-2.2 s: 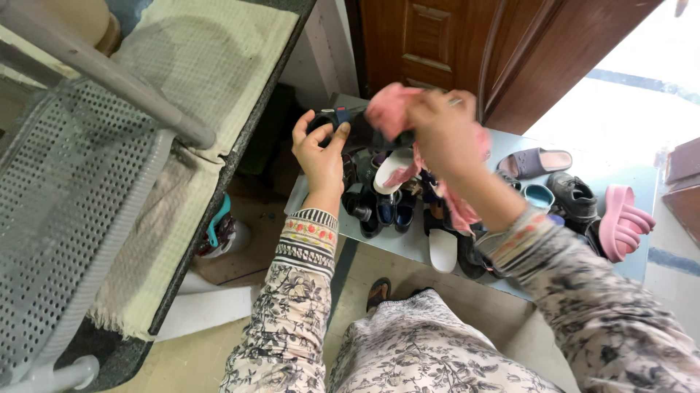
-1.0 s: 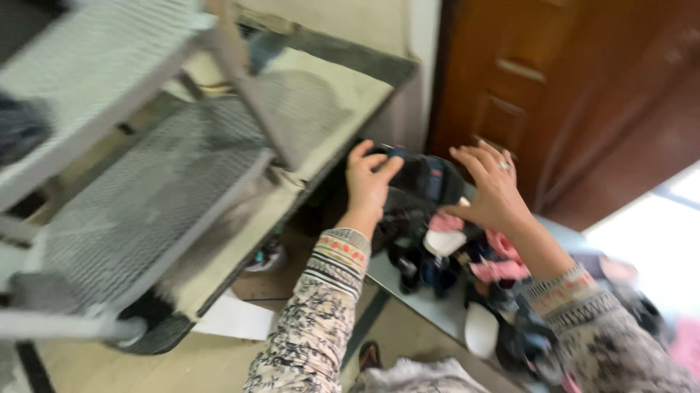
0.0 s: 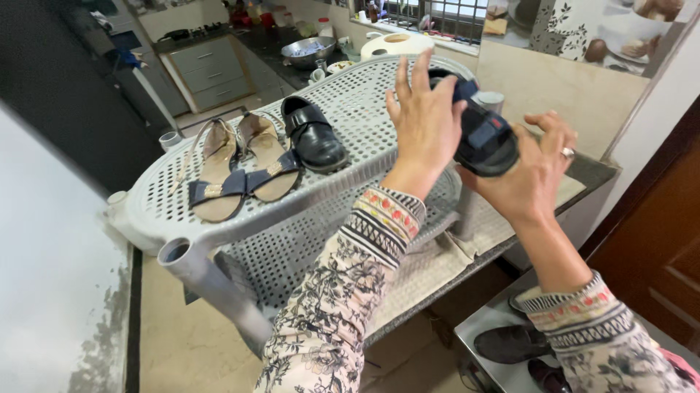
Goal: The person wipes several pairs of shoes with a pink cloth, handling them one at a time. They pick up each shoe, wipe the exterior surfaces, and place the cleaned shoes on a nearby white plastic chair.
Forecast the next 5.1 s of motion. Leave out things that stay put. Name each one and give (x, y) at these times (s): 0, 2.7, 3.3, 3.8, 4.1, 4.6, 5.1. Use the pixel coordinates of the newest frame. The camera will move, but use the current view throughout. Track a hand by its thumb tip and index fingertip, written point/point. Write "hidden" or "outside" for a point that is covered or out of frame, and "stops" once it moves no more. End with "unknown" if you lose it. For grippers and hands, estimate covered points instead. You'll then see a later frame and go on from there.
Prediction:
pink cloth: (680, 369) (680, 369) (680, 369) (680, 369) (680, 369) outside outside
left hand: (462, 107)/(457, 82) (621, 260)/(607, 227) (677, 336)/(680, 312) outside outside (676, 386)/(680, 368) outside

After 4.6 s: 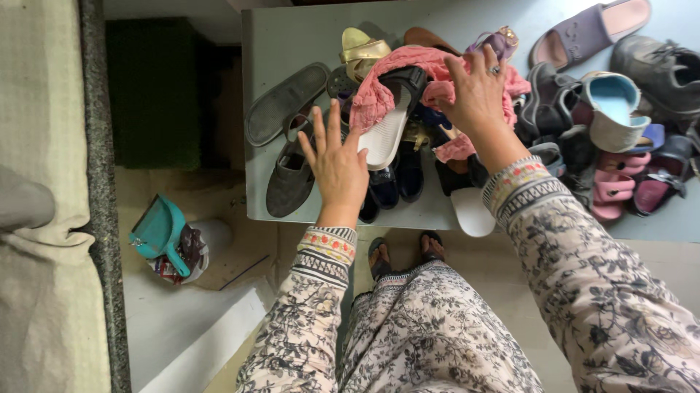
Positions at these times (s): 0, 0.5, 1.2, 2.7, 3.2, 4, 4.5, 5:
pink cloth: (432, 76) (437, 70) (483, 86) (435, 127) (441, 122) (433, 146) (439, 168) (514, 103)
shiny black loafer with blue insole: (409, 172) (416, 176) (428, 183) (409, 221) (387, 228) (395, 239) (417, 206) (447, 183)
left hand: (367, 153)/(359, 129) (414, 179)/(408, 176) (427, 229)/(428, 226) (421, 238)/(420, 239) (389, 271)/(390, 274) (401, 257)/(400, 261) (419, 228)/(413, 223) (450, 226)/(444, 222)
right hand: (441, 102)/(447, 56) (463, 81)/(470, 69) (525, 89)/(529, 65) (435, 213)/(421, 192) (458, 185)/(462, 169) (434, 231)/(438, 208) (471, 229)/(470, 210) (587, 140)/(610, 89)

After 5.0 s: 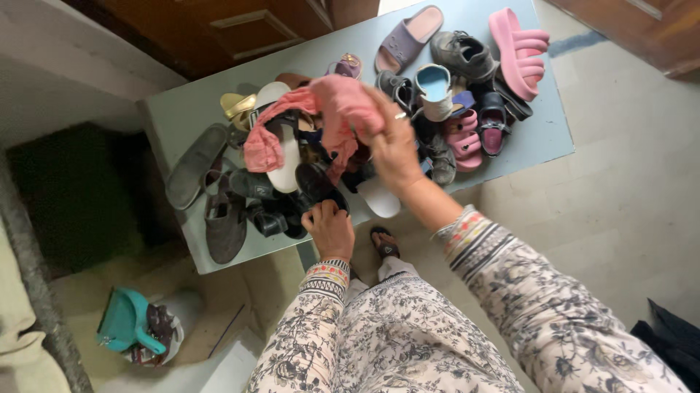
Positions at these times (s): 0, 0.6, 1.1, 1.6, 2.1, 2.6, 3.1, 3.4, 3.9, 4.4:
pink cloth: (339, 112) (326, 134) (316, 154) (305, 164) (240, 139) (330, 172) (325, 201) (350, 245) (299, 239) (262, 229)
black sandal with navy straps: (409, 163) (409, 163) (409, 163) (409, 163) (413, 158) (416, 153) (386, 142) (360, 105) (276, 134) (228, 141)
shiny black loafer with blue insole: (317, 186) (334, 200) (330, 208) (326, 216) stops
left hand: (350, 218)/(344, 216) (339, 215)/(335, 212) (326, 171)/(296, 154) (273, 152)/(265, 140) (224, 123)/(222, 127) (310, 159)/(307, 158) (328, 216)/(329, 206) (328, 221)/(334, 205) (283, 210)/(281, 198) (218, 221)/(182, 208)
right hand: (374, 124)/(365, 89) (347, 171)/(339, 152) (347, 203)/(338, 188) (345, 226)/(337, 206) (388, 167)/(387, 141) (435, 167)/(430, 162) (392, 158)/(400, 138) (336, 157)/(353, 134) (283, 204)/(262, 185) (283, 195)/(278, 182)

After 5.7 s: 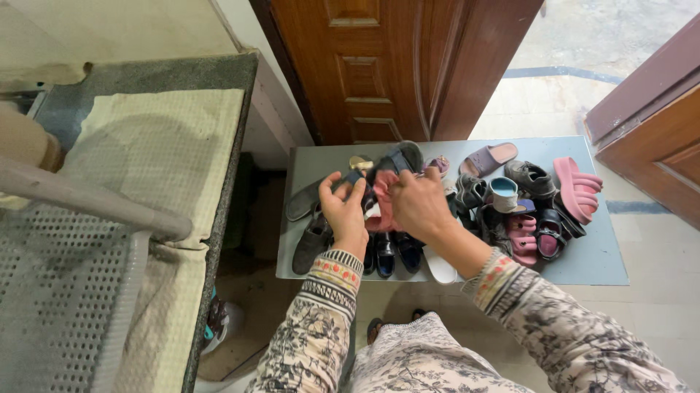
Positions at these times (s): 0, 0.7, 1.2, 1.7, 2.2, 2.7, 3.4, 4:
pink cloth: (384, 200) (414, 169) (375, 159) (394, 175) (374, 181) (380, 175) (412, 200) (426, 210)
black sandal with navy straps: (380, 171) (360, 164) (359, 147) (359, 149) (358, 151) (364, 150) (351, 151) (306, 160)
left hand: (364, 179)/(341, 171) (346, 176)/(327, 163) (360, 172)/(335, 163) (361, 179)/(342, 173) (353, 175)/(333, 169) (358, 172)/(337, 165) (339, 163)/(316, 152) (270, 142)/(234, 108)
right hand: (392, 198)/(397, 187) (418, 164)/(401, 160) (373, 180)/(372, 161) (380, 184)/(366, 164) (378, 200)/(361, 158) (384, 189)/(377, 159) (419, 201)/(416, 164) (327, 193)/(315, 128)

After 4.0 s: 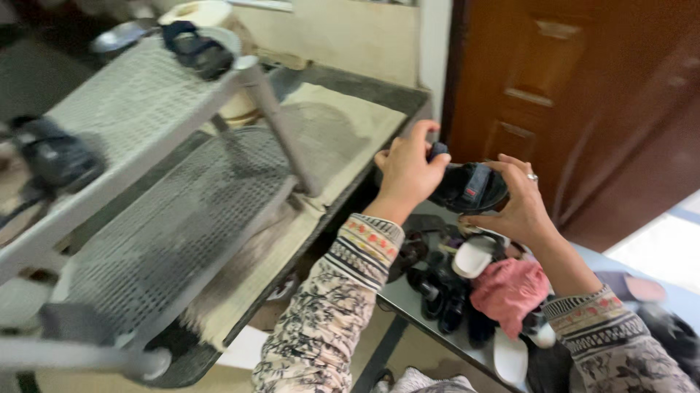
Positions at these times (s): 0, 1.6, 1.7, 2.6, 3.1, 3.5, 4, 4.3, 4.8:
pink cloth: (510, 293) (510, 293) (510, 293) (510, 293) (510, 293) (510, 293) (555, 296) (559, 294) (565, 321)
black sandal with navy straps: (465, 186) (219, 79) (219, 83) hidden hidden hidden hidden hidden hidden
left hand: (445, 161)/(435, 128) (188, 51)/(181, 35) (188, 52)/(192, 50) (454, 134)/(435, 100) (564, 221)/(562, 178) (565, 262)/(566, 230) (552, 292)/(555, 266) (553, 294)/(559, 273) (566, 303)/(574, 294)
right hand: (465, 220)/(485, 166) (208, 117)/(231, 82) (204, 120)/(224, 79) (478, 166)/(491, 141) (593, 252)/(613, 234) (592, 303)/(609, 281) (550, 314)/(554, 309) (529, 322)/(527, 314) (559, 351)/(562, 345)

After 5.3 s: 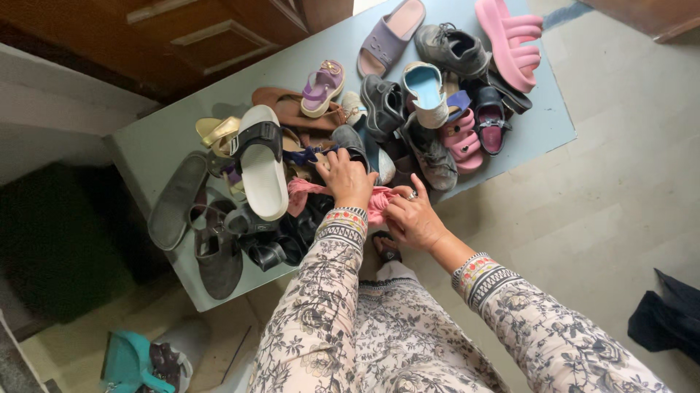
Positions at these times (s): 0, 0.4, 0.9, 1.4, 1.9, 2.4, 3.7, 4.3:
pink cloth: (372, 203) (370, 208) (369, 180) (322, 205) (315, 188) (332, 217) (273, 248) (276, 305)
black shoe with maroon insole: (352, 150) (349, 152) (327, 164) (306, 180) (304, 207) (315, 232) (256, 198) (233, 184)
left hand: (376, 175)/(358, 170) (359, 182)/(354, 176) (321, 216)/(317, 211) (310, 250)/(306, 245) (281, 291)/(283, 284) (284, 313)/(286, 306) (217, 324)/(215, 324) (221, 344)/(206, 344)
right hand: (390, 220)/(389, 215) (391, 217)/(393, 212) (389, 172)/(399, 161) (335, 229)/(314, 213) (341, 205)/(316, 198) (326, 242)/(301, 243) (293, 236)/(262, 224) (268, 241)/(248, 229)

